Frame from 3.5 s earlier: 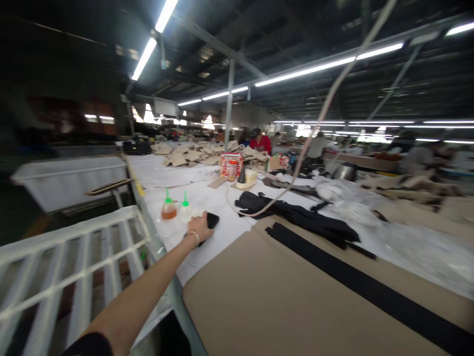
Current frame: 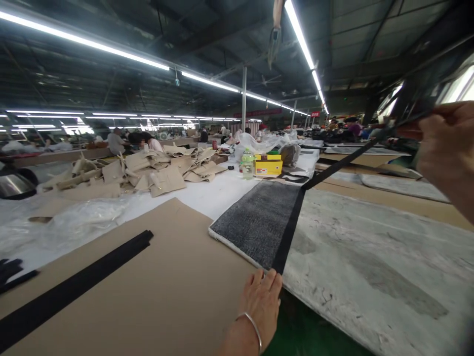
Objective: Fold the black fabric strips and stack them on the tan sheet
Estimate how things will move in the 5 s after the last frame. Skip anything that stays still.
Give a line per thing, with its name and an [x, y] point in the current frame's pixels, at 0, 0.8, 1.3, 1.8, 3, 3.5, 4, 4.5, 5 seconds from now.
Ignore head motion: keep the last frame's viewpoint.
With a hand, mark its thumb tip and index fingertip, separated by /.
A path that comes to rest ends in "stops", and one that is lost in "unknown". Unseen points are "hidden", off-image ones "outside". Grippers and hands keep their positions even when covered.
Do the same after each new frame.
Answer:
black fabric strip: [342, 162] [312, 159] [224, 283] outside hidden hidden outside outside outside
left hand: [281, 300]/[282, 276] [282, 306]/[284, 284] [50, 354]/[73, 337] unknown
right hand: [420, 112]/[411, 110] [365, 66]/[356, 76] [87, 299]/[95, 303] unknown

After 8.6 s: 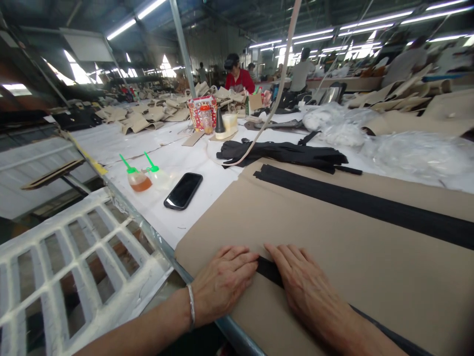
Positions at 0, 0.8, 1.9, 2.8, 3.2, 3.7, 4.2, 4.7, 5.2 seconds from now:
black fabric strip: [374, 327] [405, 342] outside outside outside outside outside outside outside
left hand: [250, 278]/[262, 268] [254, 267]/[270, 261] [256, 274]/[283, 269] [296, 293]/[315, 288] [297, 296]/[332, 294] [300, 299]/[347, 306] [317, 309]/[343, 311] [312, 303]/[341, 311] outside/[412, 348]
right hand: [288, 268]/[266, 248] [285, 280]/[275, 274] [331, 305]/[312, 299] [360, 319]/[335, 311] [371, 332]/[350, 320] [408, 355]/[373, 335] outside outside outside

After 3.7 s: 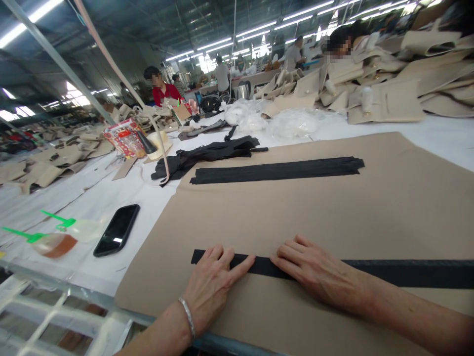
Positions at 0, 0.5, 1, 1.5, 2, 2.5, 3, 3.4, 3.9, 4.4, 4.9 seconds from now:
black fabric strip: [311, 269] [312, 271] [318, 273] [317, 277] [297, 279] [289, 281] [290, 281] [290, 282] [289, 280] [294, 282] [296, 285]
left hand: [228, 271]/[256, 256] [239, 271]/[256, 261] [234, 269]/[254, 262] [309, 316]/[289, 260] [189, 271]/[190, 246] [244, 273]/[257, 264] [246, 279]/[260, 262] [246, 280]/[261, 260] [245, 282]/[266, 262] [242, 290]/[278, 268] [288, 294]/[310, 278]
right hand: [288, 266]/[273, 266] [309, 269]/[292, 271] [313, 272]/[300, 274] [314, 274]/[295, 271] [296, 273]/[271, 272] [267, 272]/[257, 273] [286, 276]/[276, 280] [287, 273]/[282, 278] [293, 278]/[282, 279] [322, 287]/[304, 285] [332, 294]/[323, 294]

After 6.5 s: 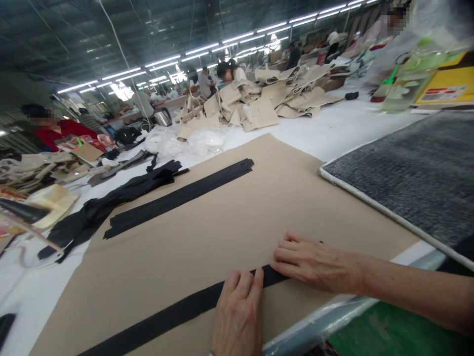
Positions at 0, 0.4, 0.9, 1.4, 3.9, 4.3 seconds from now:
black fabric strip: [226, 292] [226, 290] [239, 287] [232, 290] [189, 196] [186, 193]
left hand: [245, 299]/[261, 269] [248, 292]/[272, 262] [253, 288]/[275, 264] [256, 291]/[274, 265] [123, 223]/[123, 221] [121, 224]/[128, 216]
right hand: [283, 268]/[278, 271] [304, 262]/[291, 262] [331, 258]/[313, 257] [325, 255]/[292, 247] unknown

